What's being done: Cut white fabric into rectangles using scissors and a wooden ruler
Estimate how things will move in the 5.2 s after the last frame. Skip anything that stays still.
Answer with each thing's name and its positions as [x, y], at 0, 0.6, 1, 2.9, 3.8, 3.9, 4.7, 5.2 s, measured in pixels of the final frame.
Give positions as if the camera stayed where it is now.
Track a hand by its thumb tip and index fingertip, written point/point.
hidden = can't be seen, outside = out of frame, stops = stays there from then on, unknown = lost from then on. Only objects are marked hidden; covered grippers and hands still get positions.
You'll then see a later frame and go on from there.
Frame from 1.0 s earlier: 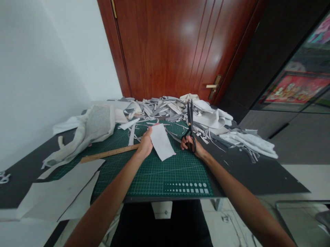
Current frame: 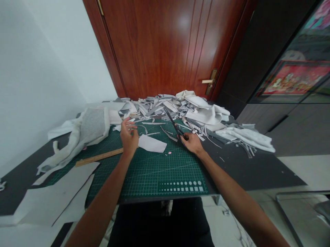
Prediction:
small white fabric rectangle: [152, 144] [154, 145] [153, 153] [157, 161] [157, 161] [157, 161] [161, 178] [153, 179]
black scissors: [176, 128] [171, 132] [176, 130] [176, 133] [179, 135] stops
wooden ruler: [106, 155] [106, 155] [106, 155] [106, 155] [124, 152] [129, 159] [137, 183] [136, 174]
left hand: [136, 128]/[131, 117] [159, 142]/[159, 140] [162, 144]/[156, 151] [129, 169]/[133, 163] [134, 146]/[137, 146] [140, 150]/[144, 150] [141, 183]/[147, 181] [151, 175]/[150, 169]
right hand: [177, 135]/[183, 142] [177, 139]/[182, 142] [180, 136]/[185, 141] [182, 138]/[188, 140] [186, 141]/[192, 138] [186, 142]/[191, 140] [171, 143]/[170, 142] [163, 159]/[156, 154]

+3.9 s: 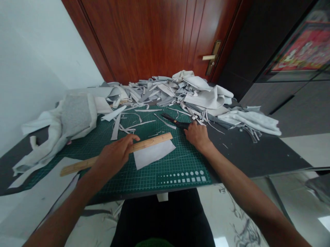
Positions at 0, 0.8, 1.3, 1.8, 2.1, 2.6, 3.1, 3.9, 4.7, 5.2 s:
small white fabric rectangle: [153, 154] [158, 170] [150, 173] [146, 175] [147, 174] [152, 173] stops
wooden ruler: [120, 152] [132, 177] [130, 168] [154, 154] [159, 157] [156, 153] [156, 151] [156, 151] stops
left hand: [132, 142]/[137, 141] [137, 176]/[143, 174] [147, 167]/[146, 161] [164, 160]/[170, 151] [158, 158]/[162, 156] [157, 155]/[162, 153] [155, 152]/[158, 151] [154, 165]/[162, 152] [151, 165]/[161, 154] [151, 163]/[160, 152]
right hand: [185, 129]/[190, 128] [168, 132]/[167, 131] [159, 150]/[152, 145] [168, 139]/[170, 145] [167, 135]/[167, 137] [164, 143]/[162, 140] [167, 143]/[166, 143] [164, 142]/[164, 144] [160, 143]/[160, 144] [161, 143]/[161, 144]

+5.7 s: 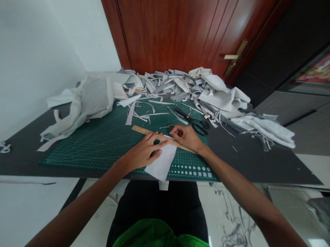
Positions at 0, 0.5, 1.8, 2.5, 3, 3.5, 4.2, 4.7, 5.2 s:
small white fabric rectangle: [162, 161] [162, 161] [162, 161] [162, 161] [162, 161] [162, 161] [166, 157] [167, 158] [161, 136]
black scissors: [190, 120] [190, 120] [190, 120] [190, 120] [192, 118] [195, 119] [195, 114] [191, 108] [187, 114]
wooden ruler: [165, 139] [164, 139] [166, 140] [159, 146] [142, 144] [112, 126] [115, 126] stops
small pink chalk: hidden [165, 135] hidden hidden [185, 122] [185, 122] [185, 122] [185, 122] hidden
left hand: [160, 151]/[169, 144] [160, 151]/[169, 144] [160, 151]/[168, 143] [156, 148]/[160, 145] [140, 136]/[141, 135] [114, 118]/[113, 117] [171, 145]/[168, 140] [175, 147]/[172, 142] [169, 124]/[168, 126]
right hand: [171, 134]/[171, 136] [166, 135]/[165, 137] [179, 141]/[180, 144] [184, 118]/[180, 119] [195, 126]/[196, 122] [197, 127]/[202, 125] [199, 121]/[203, 121] [194, 118]/[198, 120] [189, 123]/[194, 124]

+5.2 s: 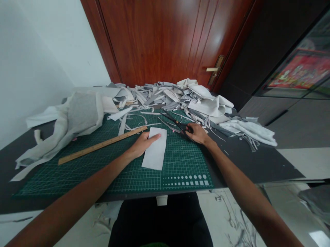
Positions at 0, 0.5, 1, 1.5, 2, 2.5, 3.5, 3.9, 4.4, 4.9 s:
black scissors: [179, 125] [172, 129] [174, 131] [174, 132] [174, 133] [175, 133] stops
left hand: [163, 135]/[162, 137] [161, 133]/[160, 135] [163, 134]/[161, 137] [163, 135]/[162, 134] [163, 135]/[162, 135] [163, 135]/[161, 137] [162, 134]/[159, 139] [161, 136]/[158, 141] [156, 132]/[152, 139] [159, 134]/[151, 142]
right hand: [183, 132]/[187, 133] [184, 140]/[188, 138] [183, 141]/[187, 139] [183, 141]/[188, 140] [184, 141]/[189, 140] [184, 142]/[191, 141] stops

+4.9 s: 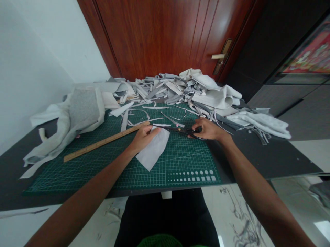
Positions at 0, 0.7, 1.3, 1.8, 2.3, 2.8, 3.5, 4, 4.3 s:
small white fabric rectangle: [153, 149] [153, 150] [153, 150] [158, 143] [157, 143] [155, 146] [163, 147] [162, 140] [162, 140]
black scissors: [180, 130] [180, 131] [182, 123] [183, 122] [180, 122] [181, 121] [185, 119] stops
left hand: [161, 129]/[153, 137] [161, 129]/[150, 138] [162, 130]/[158, 137] [159, 124]/[156, 132] [156, 122]/[161, 122] [144, 122]/[148, 115] [159, 134]/[154, 132] [150, 124]/[150, 121] [146, 130]/[148, 133]
right hand: [187, 137]/[197, 137] [187, 138]/[196, 137] [187, 131]/[198, 133] [188, 128]/[194, 130] [186, 129]/[193, 128] [188, 127]/[193, 125] [191, 124]/[196, 123] stops

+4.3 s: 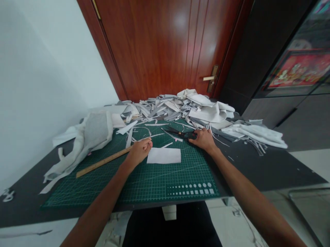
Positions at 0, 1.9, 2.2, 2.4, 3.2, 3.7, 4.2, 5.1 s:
black scissors: [182, 134] [181, 134] [187, 131] [189, 131] stops
large cream fabric piece: [118, 121] [109, 102] [100, 77] [143, 110] [155, 152] [132, 143] [99, 130] [115, 124]
left hand: [149, 146]/[151, 148] [103, 89]/[101, 100] [67, 27]/[83, 61] [116, 85]/[120, 89] [155, 153]/[152, 143] unknown
right hand: [189, 139]/[193, 136] [188, 138]/[192, 137] [193, 136]/[198, 134] [196, 137]/[201, 135] [179, 141]/[182, 144] [178, 137]/[179, 146] [177, 142]/[175, 145] [180, 140]/[177, 143]

